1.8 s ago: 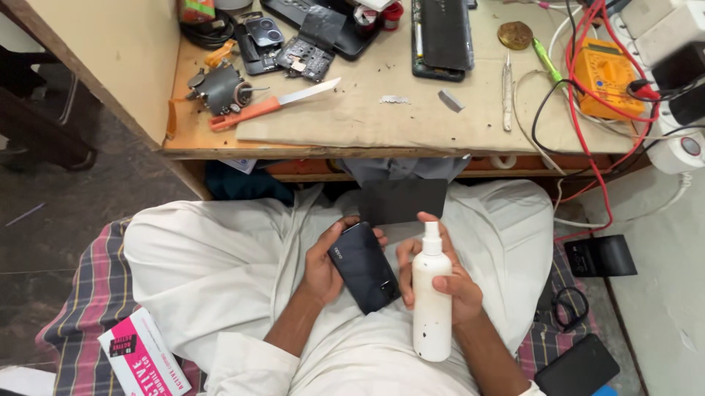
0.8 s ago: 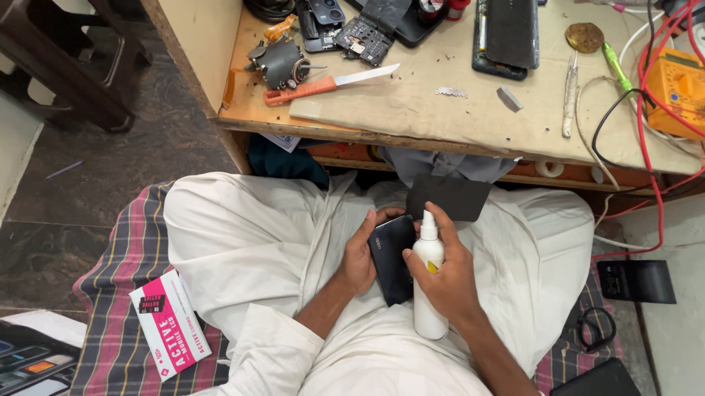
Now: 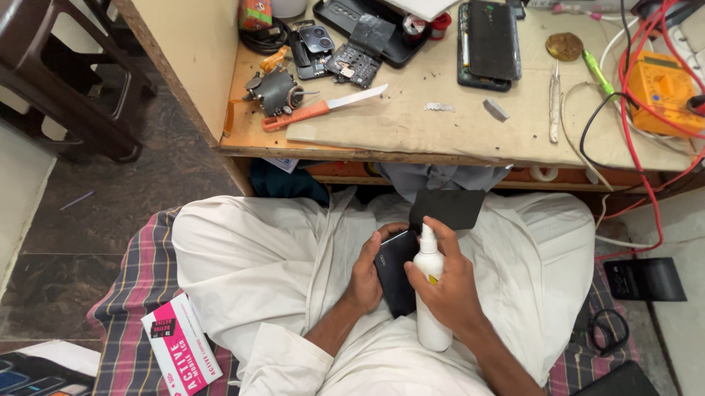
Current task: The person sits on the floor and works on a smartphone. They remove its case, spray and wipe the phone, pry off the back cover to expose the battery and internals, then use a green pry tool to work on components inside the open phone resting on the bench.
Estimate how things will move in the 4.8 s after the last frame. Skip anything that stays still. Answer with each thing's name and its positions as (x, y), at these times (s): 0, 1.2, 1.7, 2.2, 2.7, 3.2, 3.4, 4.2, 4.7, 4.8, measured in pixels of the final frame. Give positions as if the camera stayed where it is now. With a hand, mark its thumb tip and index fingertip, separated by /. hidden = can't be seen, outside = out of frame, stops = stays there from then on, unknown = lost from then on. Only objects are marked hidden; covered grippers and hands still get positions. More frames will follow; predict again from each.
dark blue smartphone: (397, 273) (393, 274) (393, 274) (392, 275) (396, 284) (400, 288) stops
white spray bottle: (431, 289) (439, 24) (442, 19) (416, 68) stops
thin black plastic sheet: (447, 209) (447, 209) (447, 209) (447, 209) (454, 242) (467, 266) (473, 272) (467, 301) (459, 293) (463, 301)
left hand: (374, 232)/(408, 230) (363, 223)/(396, 224) (363, 223)/(397, 225) (362, 223)/(397, 227) (385, 235)/(415, 243) (396, 244)/(415, 250) (400, 247)/(419, 252) (398, 246)/(417, 254) stops
right hand: (409, 265)/(426, 220) (415, 40)/outside (421, 24)/outside (466, 108)/(507, 58) (430, 248)/(430, 238) (427, 256)/(422, 245) (429, 261)/(424, 250) (427, 283)/(426, 276) (424, 278)/(424, 268) (426, 283)/(427, 274)

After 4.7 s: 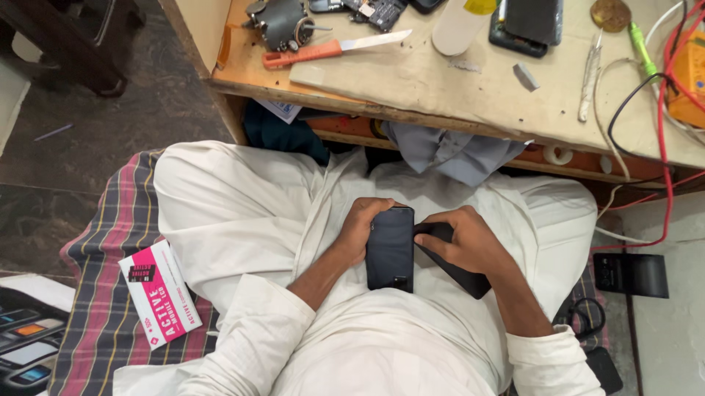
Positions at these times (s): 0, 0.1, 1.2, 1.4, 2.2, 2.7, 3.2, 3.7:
thin black plastic sheet: (453, 261) (455, 269) (449, 301) (447, 303) (446, 311) (443, 303) (445, 312) (441, 306)
left hand: (390, 202)/(407, 213) (395, 204)/(411, 215) (428, 224)/(415, 213) (423, 223)/(416, 216) (419, 219)/(413, 214) (400, 207)/(393, 202) (402, 213)/(396, 209) (403, 215)/(399, 210)
right hand: (420, 243)/(420, 233) (420, 248)/(422, 240) (415, 275)/(421, 275) (414, 277)/(419, 274) (412, 285)/(417, 281) (407, 273)/(411, 266) (408, 288)/(410, 279) (408, 288)/(424, 292)

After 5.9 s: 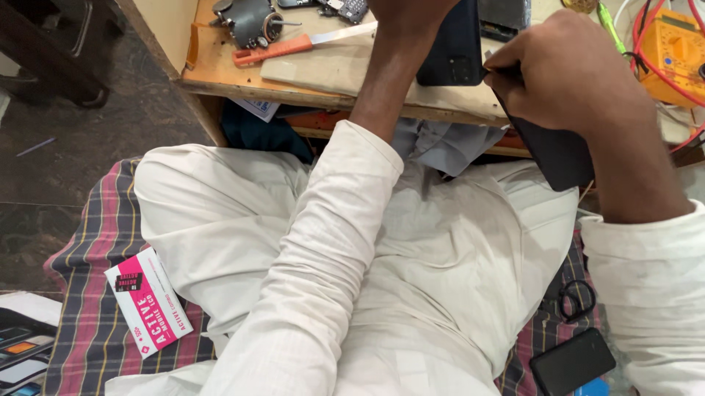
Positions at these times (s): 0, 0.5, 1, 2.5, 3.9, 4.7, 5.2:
dark blue smartphone: hidden hidden (433, 31) (515, 7) (366, 263) (374, 283) (374, 290)
thin black plastic sheet: (542, 132) (507, 177) (522, 104) (590, 59) (447, 280) (452, 271) (454, 268)
right hand: (498, 80)/(493, 63) (465, 135)/(456, 120) (513, 82)/(503, 62) (571, 10)/(590, 0) (424, 257)/(424, 258) (420, 251)/(423, 253) (413, 256)/(417, 255)

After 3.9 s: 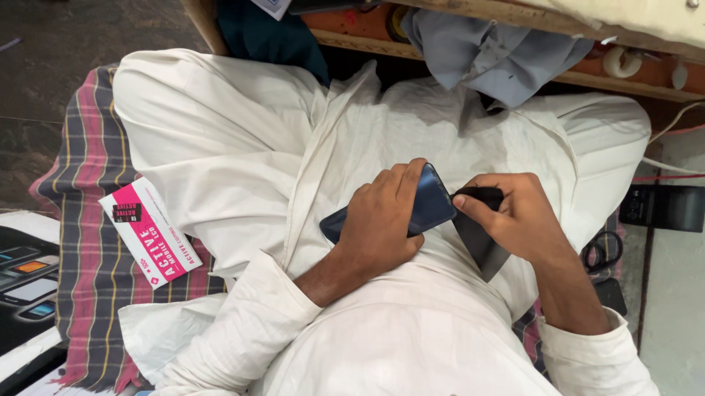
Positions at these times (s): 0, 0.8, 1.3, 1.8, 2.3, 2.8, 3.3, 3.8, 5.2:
dark blue smartphone: (392, 206) (398, 226) (397, 233) (396, 222) (393, 217) (373, 189) (386, 247) (406, 255) (415, 227)
thin black plastic sheet: (481, 229) (489, 220) (491, 216) (493, 227) (478, 218) (440, 227) (454, 278) (448, 239) (484, 205)
left hand: (416, 235)/(421, 160) (418, 262)/(420, 198) (416, 266)/(426, 206) (412, 254)/(413, 202) (405, 245)/(407, 201) (341, 99)/(337, 143) (352, 136)/(348, 192) (409, 149)/(386, 195) (429, 147)/(437, 146)
right hand: (458, 201)/(458, 203) (455, 194)/(457, 198) (446, 200)/(449, 199) (443, 213)/(447, 210) (425, 203)/(434, 200) (415, 217)/(423, 217) (426, 268)/(427, 263) (421, 221)/(424, 217) (465, 186)/(461, 182)

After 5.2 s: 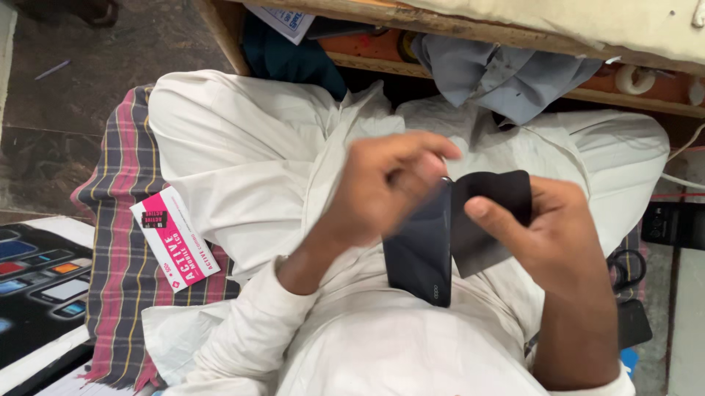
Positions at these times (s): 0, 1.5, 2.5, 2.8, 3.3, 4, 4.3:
dark blue smartphone: (421, 240) (466, 264) (461, 287) stops
thin black plastic sheet: (490, 220) (594, 310) (586, 313) (594, 309) (594, 313) (583, 317) (589, 314)
left hand: (434, 164)/(443, 162) (464, 184)/(510, 288) (499, 213)/(505, 317) (512, 215)/(504, 313) (523, 217)/(506, 323) (508, 213)/(507, 316) (509, 212)/(510, 317)
right hand: (471, 201)/(468, 197) (568, 274)/(564, 268) (548, 279)/(554, 274) (552, 274)/(555, 271) (553, 283)/(553, 278) (556, 275)/(557, 270) (555, 272)/(560, 265)

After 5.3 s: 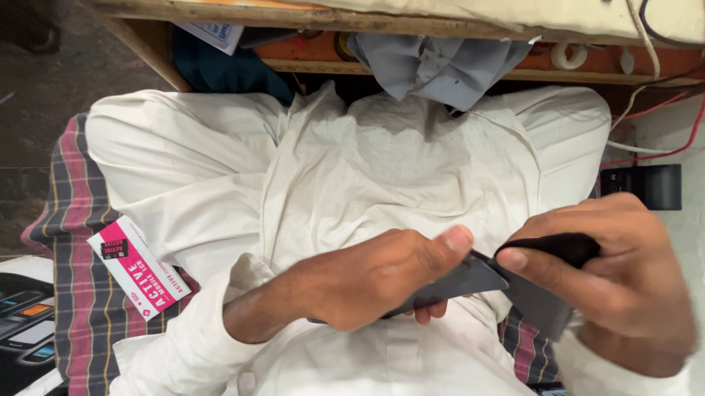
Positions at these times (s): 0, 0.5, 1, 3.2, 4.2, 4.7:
dark blue smartphone: (430, 286) (435, 287) (446, 288) (417, 241) (389, 257) (385, 252)
thin black plastic sheet: (545, 284) (534, 298) (538, 300) (492, 214) (541, 223) (499, 247)
left hand: (456, 225)/(432, 317) (457, 239)/(418, 321) (461, 251)/(402, 322) (411, 197)/(430, 259) (395, 170)/(439, 259) (355, 160)/(438, 235)
right hand: (504, 259)/(507, 257) (494, 292)/(506, 287) (492, 298)/(494, 284) (450, 209)/(460, 210) (529, 184)/(525, 183) (492, 195)/(487, 196)

